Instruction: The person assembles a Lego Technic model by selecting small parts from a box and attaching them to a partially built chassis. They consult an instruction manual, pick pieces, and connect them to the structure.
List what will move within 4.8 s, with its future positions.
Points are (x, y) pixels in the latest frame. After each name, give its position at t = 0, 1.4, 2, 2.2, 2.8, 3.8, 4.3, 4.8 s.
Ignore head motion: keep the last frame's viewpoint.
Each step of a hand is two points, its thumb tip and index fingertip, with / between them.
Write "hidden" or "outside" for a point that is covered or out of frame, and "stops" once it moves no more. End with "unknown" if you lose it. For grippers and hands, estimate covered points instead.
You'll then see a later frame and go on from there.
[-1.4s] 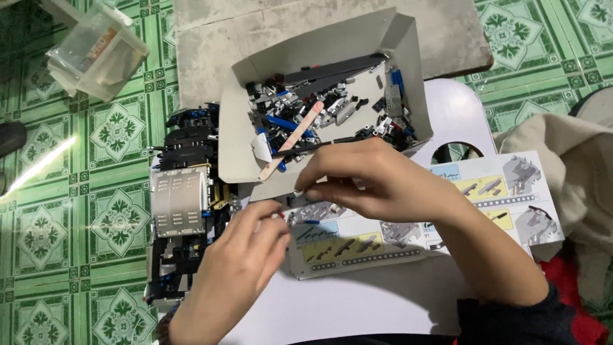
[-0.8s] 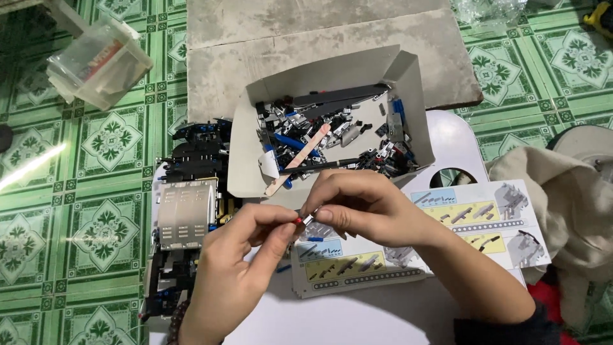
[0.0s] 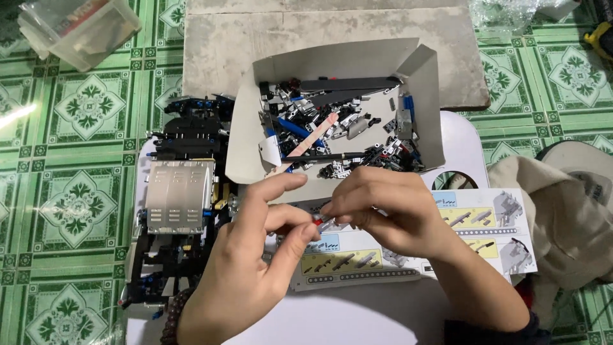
small silver Lego connector: (326, 223) (327, 202) hidden hidden hidden (363, 245) stops
short red Lego axle: (317, 222) (319, 203) hidden hidden hidden hidden hidden hidden
left hand: (310, 230)/(300, 179) (312, 239)/(317, 199) (321, 296)/(337, 283) (326, 295)/(335, 288) (257, 271)/(273, 250) (265, 225)/(274, 223) (262, 228)/(281, 220) (266, 226)/(281, 220)
right hand: (338, 216)/(333, 214) (337, 197)/(329, 197) (280, 256)/(276, 249) (262, 254)/(255, 241) (341, 254)/(334, 250) (369, 248)/(360, 238) (368, 250)/(361, 241) (363, 248)/(356, 239)

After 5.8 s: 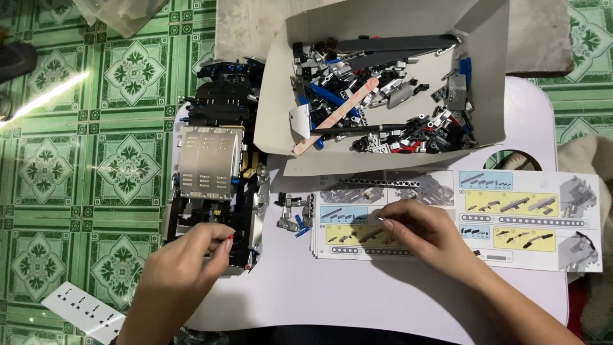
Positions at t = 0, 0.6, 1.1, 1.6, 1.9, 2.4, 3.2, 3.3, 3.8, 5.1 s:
small silver Lego connector: (380, 218) (380, 224) (377, 228) (370, 241) (370, 257) (366, 249) (405, 198) stops
short red Lego axle: (231, 238) (361, 227) (366, 231) hidden hidden hidden (395, 204) stops
left hand: (226, 247)/(229, 238) (357, 240)/(356, 231) (358, 232)/(356, 218) (360, 246)/(363, 223) (365, 266)/(370, 240) (359, 253)/(366, 239) (291, 223)/(303, 225) (293, 223)/(303, 222) (297, 204)/(306, 192) (284, 202)/(293, 208)
right hand: (387, 225)/(377, 218) (385, 230)/(375, 220) (381, 234)/(372, 224) (378, 244)/(370, 238) (377, 256)/(370, 254) (374, 251)/(367, 247) (406, 203)/(406, 193) (405, 203)/(404, 196) (404, 198)/(401, 194) (410, 195)/(405, 192)

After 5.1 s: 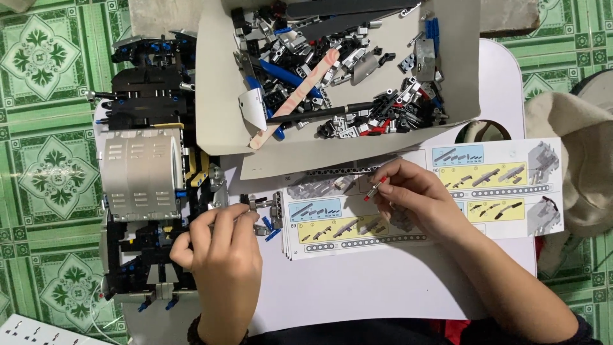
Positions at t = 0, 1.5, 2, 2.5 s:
left hand: (243, 215)/(255, 220) (224, 229)/(209, 192) (216, 218)/(223, 219) (228, 221)/(238, 207)

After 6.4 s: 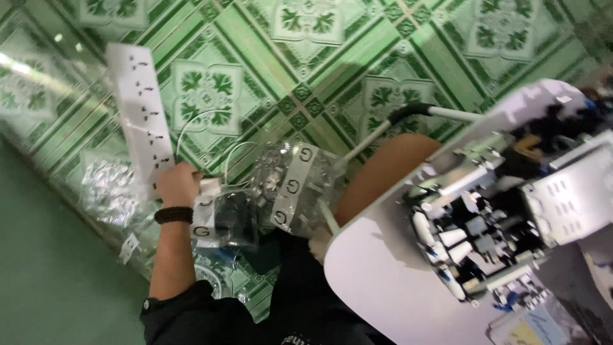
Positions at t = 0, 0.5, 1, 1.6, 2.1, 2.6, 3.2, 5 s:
partly built Lego Technic car chassis: (546, 201) (546, 201) (543, 193) (584, 203) (573, 193) (560, 186) (512, 178) (510, 163)
small black Lego pin: hidden hidden hidden hidden (480, 274) (502, 344) outside hidden
left hand: (196, 172)/(193, 183) (288, 163)/(291, 183) (373, 205)/(371, 213) (417, 270)/(411, 260) (478, 279)/(482, 263) (452, 337)/(448, 331) outside outside

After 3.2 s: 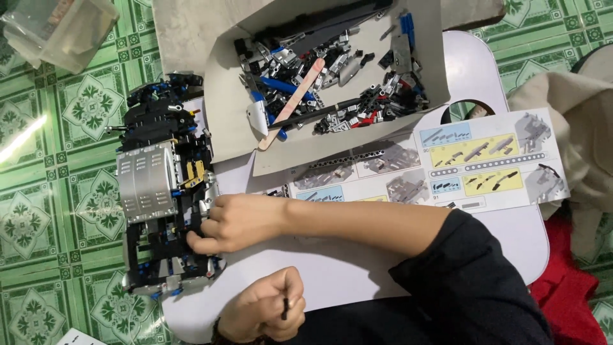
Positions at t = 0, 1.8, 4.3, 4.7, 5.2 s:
left hand: (281, 300)/(290, 304) (318, 104)/(319, 127) outside outside (272, 206)/(276, 180)
right hand: (208, 229)/(193, 236) (400, 161)/(387, 152) outside (445, 195)/(418, 188) (361, 176)/(338, 166)

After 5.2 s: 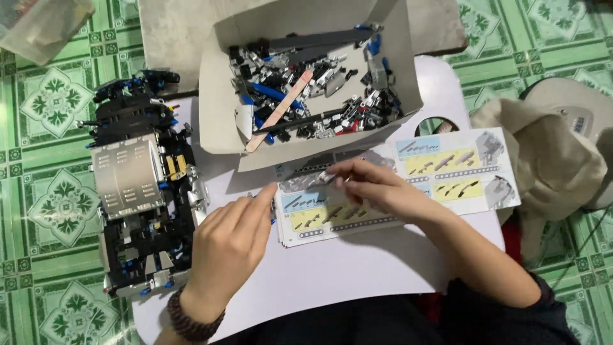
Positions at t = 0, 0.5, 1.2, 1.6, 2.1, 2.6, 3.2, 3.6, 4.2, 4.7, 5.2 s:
left hand: (265, 210)/(271, 186) (257, 207)/(262, 185) (242, 207)/(250, 189) (235, 227)/(251, 199) (255, 213)/(249, 191) (249, 206)/(261, 187) (271, 189)/(272, 182) (271, 150)/(272, 138) (257, 203)/(248, 189) (253, 203)/(245, 194) (262, 198)/(243, 190)
right hand: (347, 184)/(326, 175) (356, 167)/(342, 153) (350, 172)/(335, 154) (352, 174)/(336, 155) (351, 173)/(335, 157) stops

